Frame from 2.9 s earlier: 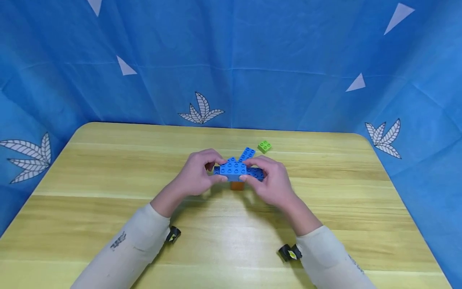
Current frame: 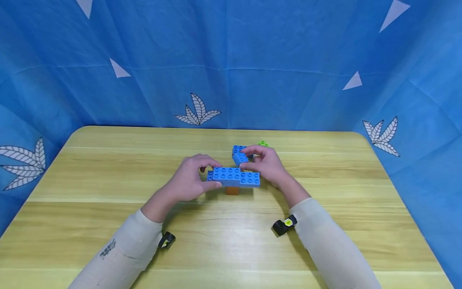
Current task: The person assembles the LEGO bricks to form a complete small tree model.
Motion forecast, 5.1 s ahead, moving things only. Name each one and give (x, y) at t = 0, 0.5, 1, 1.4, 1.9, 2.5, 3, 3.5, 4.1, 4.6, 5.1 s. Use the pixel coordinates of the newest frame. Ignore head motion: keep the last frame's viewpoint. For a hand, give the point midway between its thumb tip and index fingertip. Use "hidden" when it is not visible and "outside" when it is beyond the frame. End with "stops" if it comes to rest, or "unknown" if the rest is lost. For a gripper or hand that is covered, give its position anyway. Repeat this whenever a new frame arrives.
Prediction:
small square blue brick: (240, 160) (252, 162) (251, 171) stops
left hand: (224, 175) (225, 174) (226, 173) (227, 173) (227, 172) (227, 170) (227, 170) (222, 155) (230, 147) (238, 149) (239, 150)
right hand: (242, 158) (253, 160) (253, 170) (250, 169) (249, 171) (250, 171) (256, 174) stops

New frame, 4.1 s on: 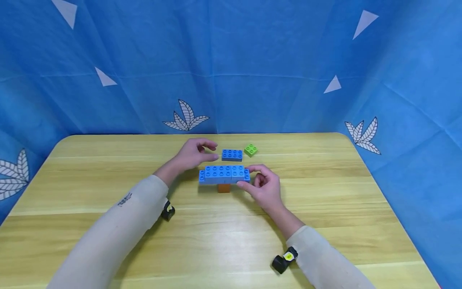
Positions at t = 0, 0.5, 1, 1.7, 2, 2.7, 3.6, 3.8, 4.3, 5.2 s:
blue 2x4 brick: (232, 155) (232, 155) (231, 154) (219, 148) (220, 149) (223, 164) (224, 167) stops
left hand: (219, 151) (228, 152) (228, 153) (214, 150) (215, 151) (218, 164) (220, 169) stops
right hand: (244, 176) (245, 176) (244, 176) (244, 176) (244, 176) (244, 177) (244, 176) (244, 176) (241, 165) (234, 167)

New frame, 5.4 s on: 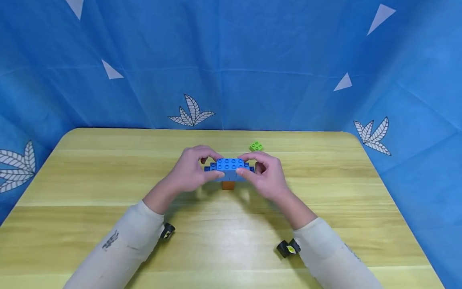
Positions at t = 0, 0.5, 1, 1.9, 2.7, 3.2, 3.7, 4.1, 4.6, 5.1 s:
small lime green brick: (256, 147) (256, 147) (256, 147) (256, 148) (249, 146) (236, 157) (232, 160) stops
right hand: (240, 165) (241, 164) (259, 149) (258, 147) (252, 147) (241, 157) (235, 161) (233, 161) stops

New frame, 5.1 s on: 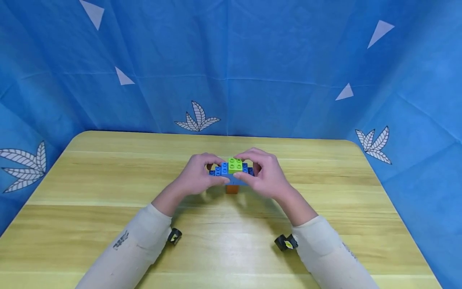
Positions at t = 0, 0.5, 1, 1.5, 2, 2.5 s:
blue LEGO tree model with orange trunk: (232, 180) (233, 179) (233, 179) (233, 173) (233, 167) (232, 170)
blue 2x4 brick: (228, 170) (235, 174) (235, 175) (235, 165) (234, 154) (232, 158)
small lime green brick: (235, 165) (235, 166) (236, 165) (235, 156) (234, 146) (232, 152)
left hand: (231, 173) (225, 170) (215, 175) (215, 172) stops
right hand: (235, 166) (250, 167) (258, 177) (256, 172) stops

